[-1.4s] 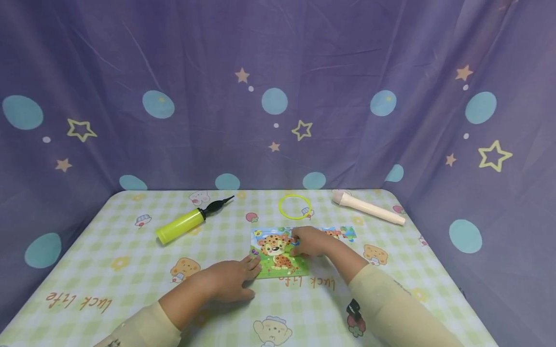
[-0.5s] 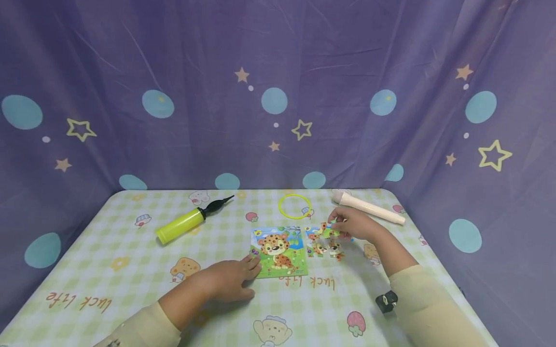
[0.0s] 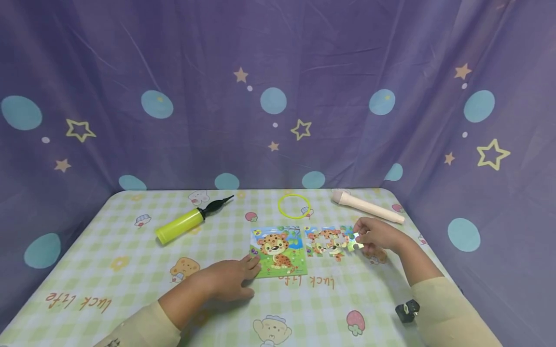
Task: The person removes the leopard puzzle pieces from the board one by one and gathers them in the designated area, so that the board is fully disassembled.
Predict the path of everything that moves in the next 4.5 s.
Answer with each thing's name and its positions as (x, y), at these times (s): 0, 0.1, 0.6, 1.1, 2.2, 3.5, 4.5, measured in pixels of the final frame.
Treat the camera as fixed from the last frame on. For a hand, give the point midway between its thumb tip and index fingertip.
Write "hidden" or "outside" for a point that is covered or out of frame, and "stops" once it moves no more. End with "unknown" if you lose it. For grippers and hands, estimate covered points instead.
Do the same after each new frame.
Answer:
left hand: (252, 281) (252, 281) (252, 280) (252, 280) (252, 280) (251, 275) (247, 260)
right hand: (349, 235) (351, 239) (351, 244) (348, 248) (340, 230) (257, 263) (255, 262)

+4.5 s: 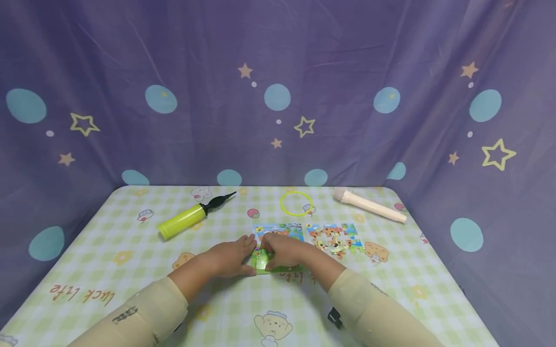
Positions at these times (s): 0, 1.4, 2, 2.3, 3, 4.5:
green grass corner puzzle piece: (261, 260) (317, 259) (319, 264) (318, 263) (317, 263) hidden
right hand: (257, 259) (309, 250) (314, 265) (316, 270) (315, 267) (274, 254)

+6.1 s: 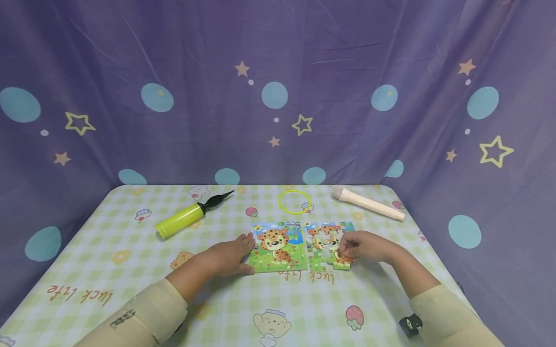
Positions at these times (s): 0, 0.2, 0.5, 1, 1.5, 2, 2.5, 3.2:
leopard tail corner puzzle piece: (299, 261) (299, 261) (299, 261) (299, 261) (299, 261) (294, 259) (297, 257) (345, 248)
right hand: (337, 253) (337, 254) (336, 254) (329, 245) (285, 250) (285, 259) (288, 245) (333, 238)

